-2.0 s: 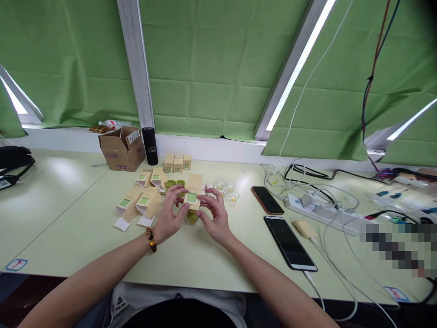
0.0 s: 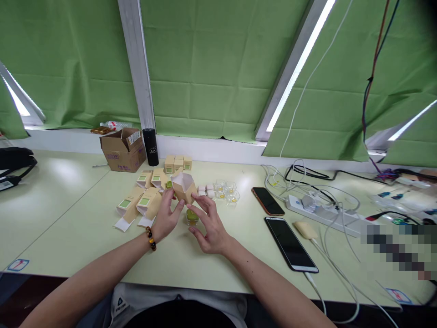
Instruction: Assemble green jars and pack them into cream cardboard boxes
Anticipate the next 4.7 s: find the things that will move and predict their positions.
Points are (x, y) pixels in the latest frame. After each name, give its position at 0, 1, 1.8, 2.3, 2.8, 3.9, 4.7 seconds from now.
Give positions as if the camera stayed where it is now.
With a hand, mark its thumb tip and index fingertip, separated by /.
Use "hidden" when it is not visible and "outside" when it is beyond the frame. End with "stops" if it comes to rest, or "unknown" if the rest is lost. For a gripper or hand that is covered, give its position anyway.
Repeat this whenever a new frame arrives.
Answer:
cream cardboard box with green label: (185, 189) (180, 189) (192, 214) stops
assembled jar with green lid: (193, 218) (195, 210) (208, 198) (198, 202) (198, 205) (194, 211) (195, 213)
left hand: (184, 199)/(184, 192) (179, 194)/(171, 177) (191, 207)/(194, 205) (186, 205)/(191, 199) (183, 208)/(191, 196) (184, 208)/(193, 197) (190, 207)/(186, 194)
right hand: (193, 227)/(188, 205) (193, 216)/(196, 202) (207, 206)/(212, 192) (199, 209)/(205, 195) (198, 213)/(200, 202) (194, 207)/(192, 207) (201, 204)/(204, 195)

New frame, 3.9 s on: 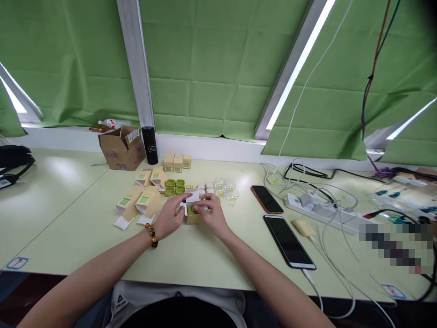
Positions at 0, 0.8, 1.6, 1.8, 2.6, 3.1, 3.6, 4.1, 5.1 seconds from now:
left hand: (183, 206)/(192, 195) (190, 205)/(185, 192) (186, 207)/(188, 206) (186, 207)/(189, 206) (186, 213)/(188, 214) (184, 217)/(187, 219) (178, 206)/(183, 209) (178, 208)/(188, 196) (176, 203)/(182, 208)
right hand: (193, 205)/(192, 205) (200, 203)/(204, 194) (198, 209)/(199, 200) (202, 210)/(199, 206) (200, 214)/(199, 215) (201, 216)/(201, 221) (205, 214)/(203, 206) (202, 220)/(205, 212) (204, 209)/(205, 202)

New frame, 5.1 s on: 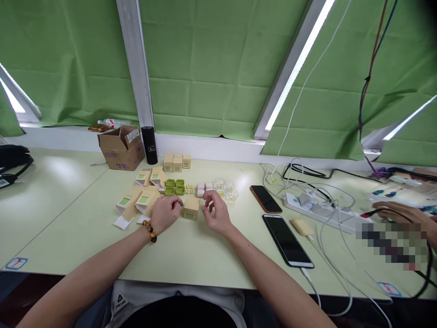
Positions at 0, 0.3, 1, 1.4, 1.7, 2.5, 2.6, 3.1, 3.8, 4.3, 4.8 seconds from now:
cream cardboard box with green label: (190, 210) (191, 209) (192, 168) (189, 170) (188, 167) stops
green square jar lid: (180, 190) (180, 190) (180, 190) (180, 190) (180, 190) (180, 190) (180, 190) (180, 190) (180, 189) (187, 191) (193, 202)
left hand: (175, 203)/(181, 207) (176, 203)/(181, 207) (178, 204)/(183, 208) (178, 206)/(184, 210) (178, 205)/(184, 210) (179, 206)/(184, 210) (179, 206)/(184, 210) (179, 206)/(184, 209) (173, 199)/(176, 196) (174, 201)/(181, 202) (184, 209)/(191, 208)
right hand: (203, 208)/(204, 201) (196, 214)/(196, 200) (196, 171)/(196, 164) (193, 173)/(191, 167) (193, 175)/(188, 170) (191, 176)/(187, 172) (191, 176)/(187, 171) (199, 187)/(197, 186) (194, 216)/(192, 215) (197, 209)/(195, 203) (199, 207)/(198, 195)

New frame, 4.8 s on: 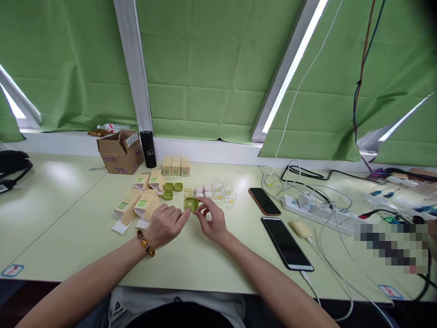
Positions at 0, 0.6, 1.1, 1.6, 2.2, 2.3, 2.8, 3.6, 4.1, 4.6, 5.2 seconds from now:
green square jar lid: (191, 205) (191, 207) (189, 206) (188, 203) (175, 194) (175, 194) (175, 194) (181, 196) (186, 201) (187, 202) (188, 207)
small gold ring handle: hidden hidden hidden hidden hidden hidden (191, 193) (196, 202) (195, 205) (192, 203) hidden
left hand: (182, 212)/(189, 212) (185, 210)/(190, 201) (186, 208)/(186, 203) (186, 206)/(187, 196) (171, 190)/(175, 195) (170, 189)/(176, 194) (171, 190)/(176, 194) (176, 196)/(181, 189) (184, 207)/(185, 193) (184, 209)/(185, 195) (187, 214)/(189, 199)
right hand: (197, 210)/(196, 199) (198, 205)/(196, 208) (197, 204)/(195, 212) (196, 204)/(194, 206) (195, 196)/(192, 196) (193, 196)/(191, 197) (194, 194)/(189, 195) (200, 198)/(196, 199) (196, 204)/(196, 203) (196, 204)/(192, 202) (195, 207)/(190, 208)

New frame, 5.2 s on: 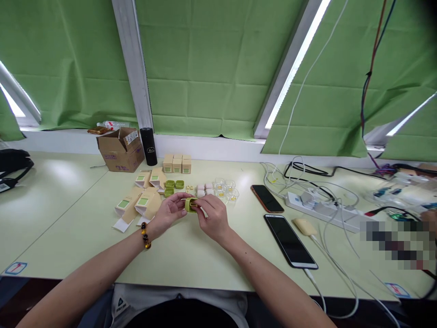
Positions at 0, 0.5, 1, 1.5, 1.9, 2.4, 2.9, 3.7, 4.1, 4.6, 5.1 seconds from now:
left hand: (189, 212)/(190, 196) (190, 214)/(193, 199) (187, 207)/(185, 192) (186, 203)/(186, 203) (185, 201)/(183, 205) (179, 196)/(180, 197) (188, 210)/(190, 193) stops
right hand: (196, 205)/(192, 206) (196, 206)/(190, 210) (194, 209)/(194, 192) (193, 209)/(192, 197) (192, 209)/(192, 197) (193, 207)/(194, 194) (195, 209)/(191, 192) (194, 211)/(186, 203) (194, 211)/(186, 203) (194, 211)/(186, 205) (193, 212)/(191, 198)

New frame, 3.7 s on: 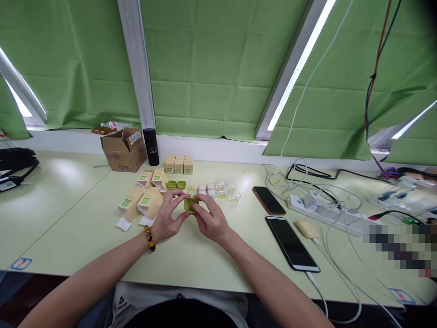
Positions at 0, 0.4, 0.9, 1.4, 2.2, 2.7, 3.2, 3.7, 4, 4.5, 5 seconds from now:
green square jar lid: (191, 205) (191, 204) (191, 204) (190, 203) (189, 207) (189, 206) (184, 198) stops
white inner cap: (211, 193) (211, 193) (211, 193) (211, 193) (211, 193) (211, 193) (210, 193) (204, 197) (203, 194) (205, 193) (202, 199)
left hand: (188, 211)/(190, 195) (188, 210)/(190, 194) (188, 211)/(190, 195) (188, 209)/(189, 194) (184, 199)/(186, 218) (191, 203)/(191, 199) (186, 198)/(186, 193) (182, 196)/(182, 189) stops
right hand: (196, 211)/(188, 203) (196, 211)/(188, 203) (196, 212)/(188, 205) (194, 212)/(193, 198) (191, 213)/(190, 198) (191, 211)/(191, 196) (217, 196)/(212, 194) (209, 201)/(205, 197) (209, 197)/(202, 196) (212, 191)/(202, 197) (198, 203)/(201, 194)

